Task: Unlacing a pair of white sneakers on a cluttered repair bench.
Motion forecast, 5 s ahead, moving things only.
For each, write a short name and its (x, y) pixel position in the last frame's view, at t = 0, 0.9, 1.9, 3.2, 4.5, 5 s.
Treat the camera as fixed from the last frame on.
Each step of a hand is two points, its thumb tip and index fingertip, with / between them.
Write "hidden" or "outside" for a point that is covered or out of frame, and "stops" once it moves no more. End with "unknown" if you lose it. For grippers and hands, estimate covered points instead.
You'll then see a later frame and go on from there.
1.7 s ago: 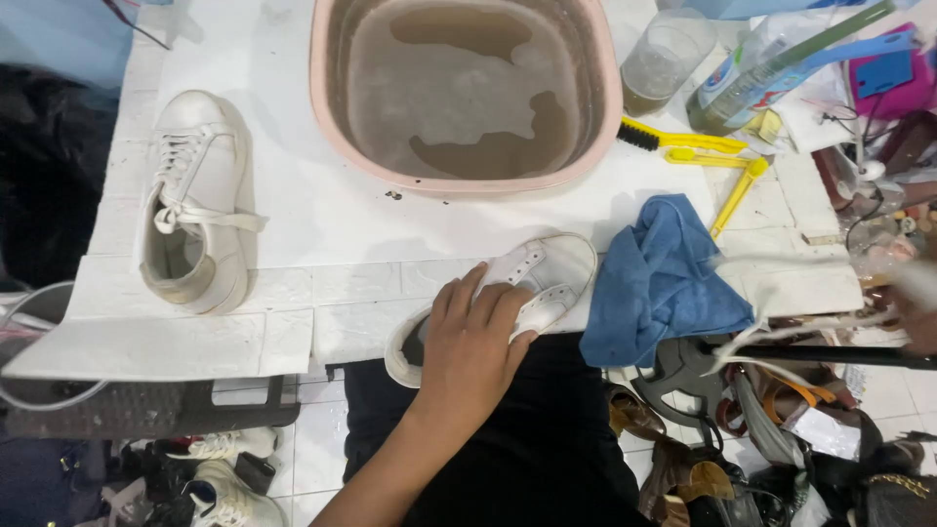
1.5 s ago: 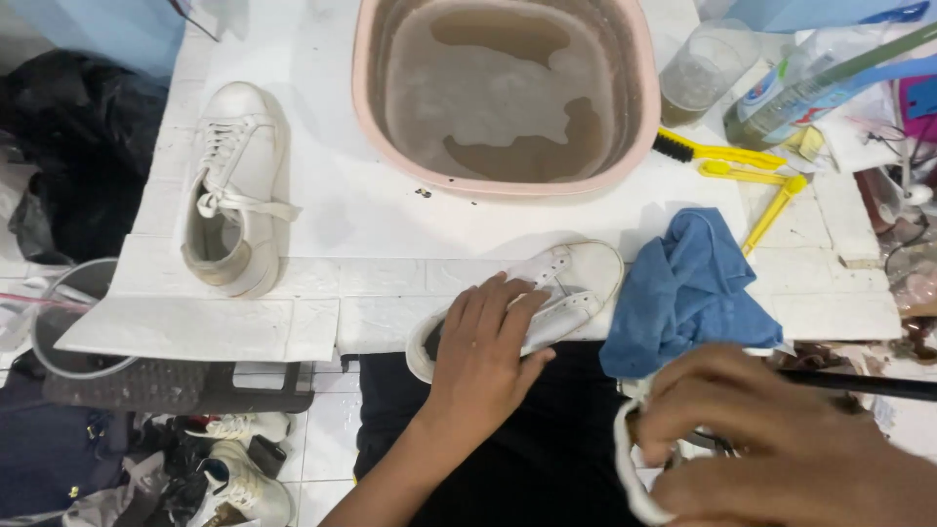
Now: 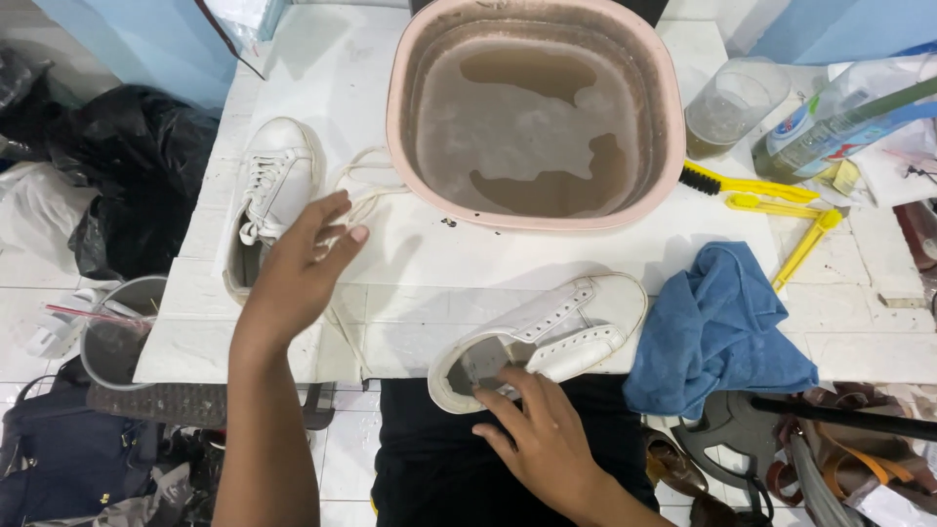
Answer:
white sneaker: (539, 343) (312, 276) (375, 170) stops
white sneaker: (269, 205) (269, 205) (238, 208) (568, 304) (570, 298) (565, 291)
white shoelace: (356, 220) (337, 292) stops
white shoelace: (261, 202) (261, 202) (261, 202) (546, 320) (523, 336) (567, 332)
left hand: (364, 233)/(351, 199) (356, 376)/(299, 383) (264, 270)/(240, 267) (540, 344)/(517, 340) (494, 307)/(499, 321) (574, 436)/(565, 410)
right hand: (472, 423)/(481, 392) (499, 414)/(509, 378) (531, 467)/(527, 452) (540, 379)/(545, 389) (494, 506)/(511, 489) (546, 328)/(543, 326)

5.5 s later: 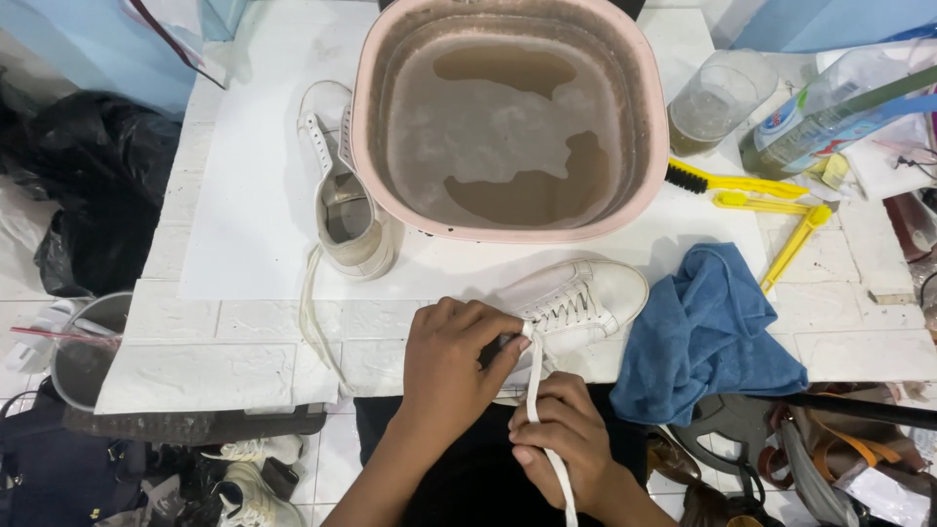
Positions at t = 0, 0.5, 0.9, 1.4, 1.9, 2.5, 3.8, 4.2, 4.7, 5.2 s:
white sneaker: (550, 313) (551, 314) (547, 312) (547, 310) (544, 309) (542, 310) (543, 318) (537, 321) (529, 327) (546, 323)
white shoelace: (539, 340) (544, 329) (542, 325) (550, 316) (547, 324) (546, 318) (546, 332) (528, 324) (535, 351) (552, 317)
left hand: (525, 340)/(518, 333) (520, 336)/(510, 335) (517, 336)/(513, 329) (517, 326)/(513, 329) (516, 328)/(514, 330) (522, 330)/(518, 322) (527, 374)/(514, 373) (479, 379)/(464, 367) (485, 382)/(482, 342) (528, 344)/(532, 343)
right hand: (518, 444)/(517, 439) (531, 377)/(554, 351) (542, 348)/(568, 323) (565, 309)/(567, 302) (538, 323)/(535, 323) (552, 307)/(545, 308) (559, 302)/(555, 307) (573, 299)/(569, 306) (629, 404)/(618, 387) (584, 419)/(571, 396)

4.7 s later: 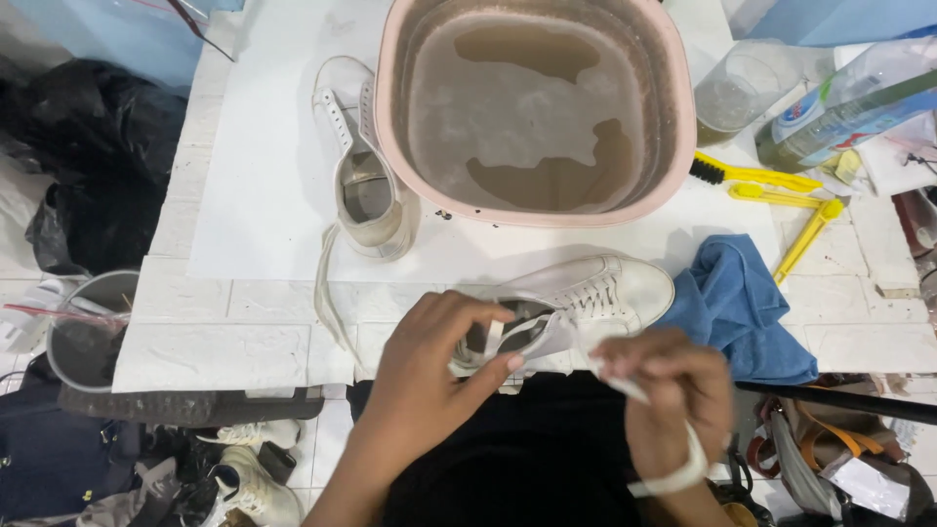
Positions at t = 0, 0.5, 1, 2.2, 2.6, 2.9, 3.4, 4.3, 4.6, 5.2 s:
white shoelace: (580, 334) (581, 302) (549, 310) (570, 311) (553, 321) (554, 315) (553, 325) (562, 330) (563, 326) (564, 320)
left hand: (518, 366)/(514, 326) (556, 329)/(560, 328) (533, 295)/(535, 283) (519, 344)/(519, 336) (501, 328)/(508, 300) (517, 328)/(537, 312) (511, 341)/(539, 319) (531, 332)/(541, 327) (527, 332)/(533, 331) (522, 333)/(536, 335)
right hand: (667, 389)/(655, 372) (616, 403)/(603, 381) (546, 368)/(574, 306) (562, 341)/(568, 312) (562, 332)/(570, 315) (567, 326)/(567, 305) (575, 317)/(567, 314) (575, 302)/(569, 309) (592, 298)/(584, 308) (607, 279)/(599, 297)

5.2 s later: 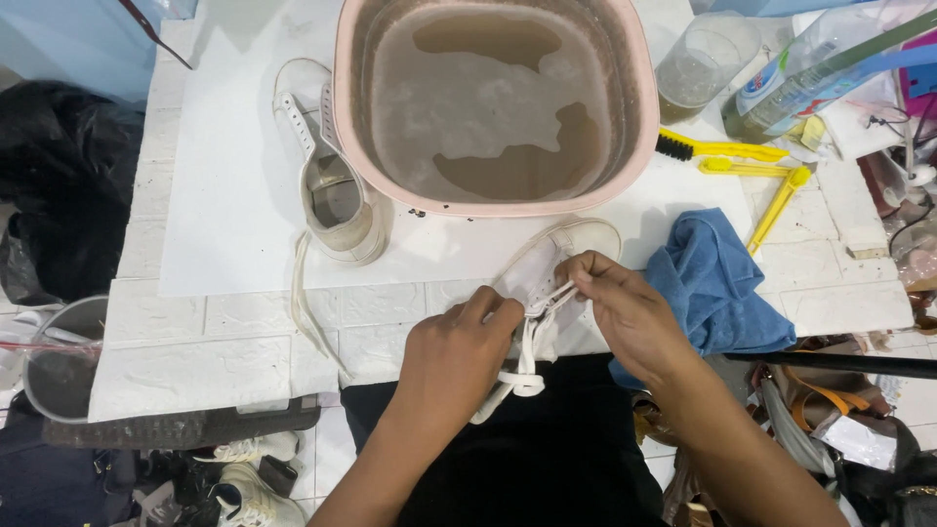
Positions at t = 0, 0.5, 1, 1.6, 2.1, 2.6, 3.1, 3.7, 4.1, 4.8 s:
white sneaker: (539, 300) (535, 302) (521, 305) (510, 312) (524, 299) (526, 301) stops
white shoelace: (537, 310) (524, 316) (518, 306) (488, 323) (544, 275) (572, 285) (541, 332) (527, 308) (522, 312) (532, 307)
left hand: (497, 327)/(511, 328) (478, 320)/(507, 316) (460, 319)/(489, 306) (380, 349)/(376, 343) (518, 351)/(487, 311) (516, 356)/(488, 308) (502, 334)/(486, 300) stops
right hand: (577, 267)/(571, 285) (546, 284)/(541, 298) (559, 311)/(564, 295) (537, 272)/(535, 284) (613, 235)/(611, 246) (685, 262)/(669, 262) (602, 505)/(564, 492) (548, 309)/(535, 314) (527, 320)/(534, 318) (536, 319)/(535, 317)

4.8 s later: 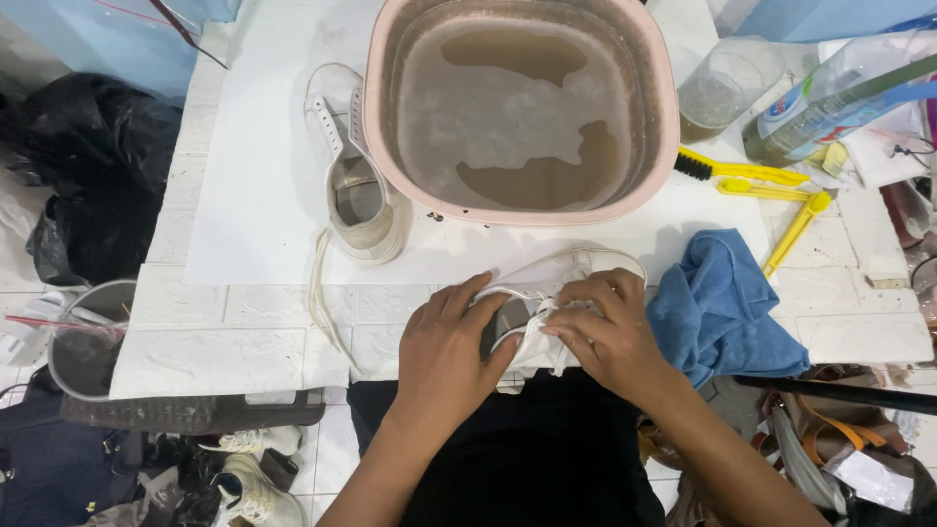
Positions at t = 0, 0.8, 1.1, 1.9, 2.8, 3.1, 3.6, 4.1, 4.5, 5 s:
white shoelace: (545, 312) (558, 308) (570, 298) (598, 300) (556, 316) (536, 334) (551, 312) (538, 318) stops
right hand: (549, 322)/(547, 321) (575, 304)/(574, 306) (609, 285)/(609, 287) (733, 276)/(732, 282) (562, 325)/(566, 316) (499, 491)/(491, 480) (583, 361)/(572, 355) (547, 324)/(545, 301) (542, 314)/(542, 295) (547, 296)/(547, 297)

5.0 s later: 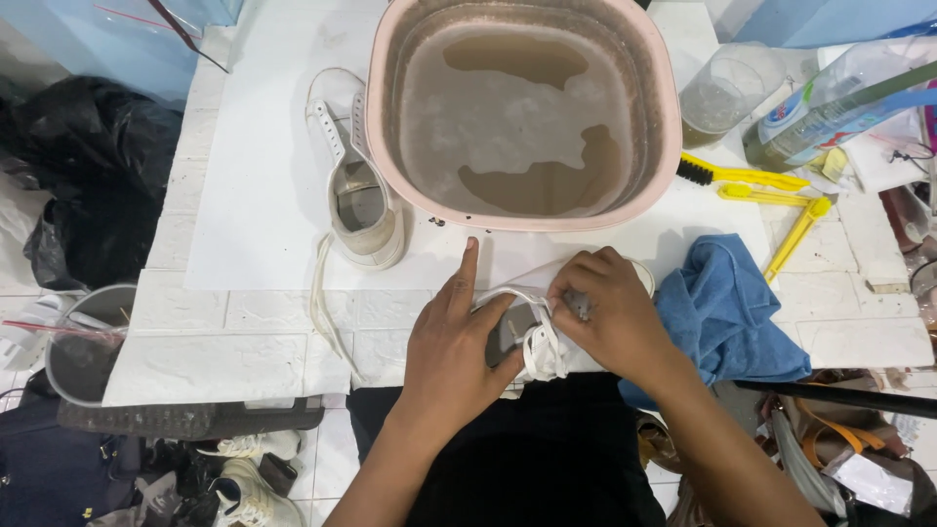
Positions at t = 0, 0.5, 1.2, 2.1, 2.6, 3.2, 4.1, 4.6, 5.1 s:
white sneaker: (548, 313) (547, 315) (542, 323) (546, 333) (559, 323) (547, 317) (546, 321) (544, 322) (541, 328)
white shoelace: (543, 318) (542, 315) (543, 311) (544, 309) (547, 310) (527, 306) (545, 295) stops
left hand: (520, 354)/(510, 302) (522, 354)/(511, 301) (516, 352)/(510, 309) (514, 328)/(526, 320) (534, 337)/(531, 333) (481, 329)/(491, 322) (509, 302)/(524, 304) stops
right hand: (550, 301)/(550, 302) (552, 302)/(550, 303) (562, 301)/(556, 298) (564, 287)/(558, 294) (559, 302)/(553, 301) (569, 286)/(557, 292) (569, 277)/(561, 280) (565, 279)/(557, 285) (558, 277)/(551, 282)

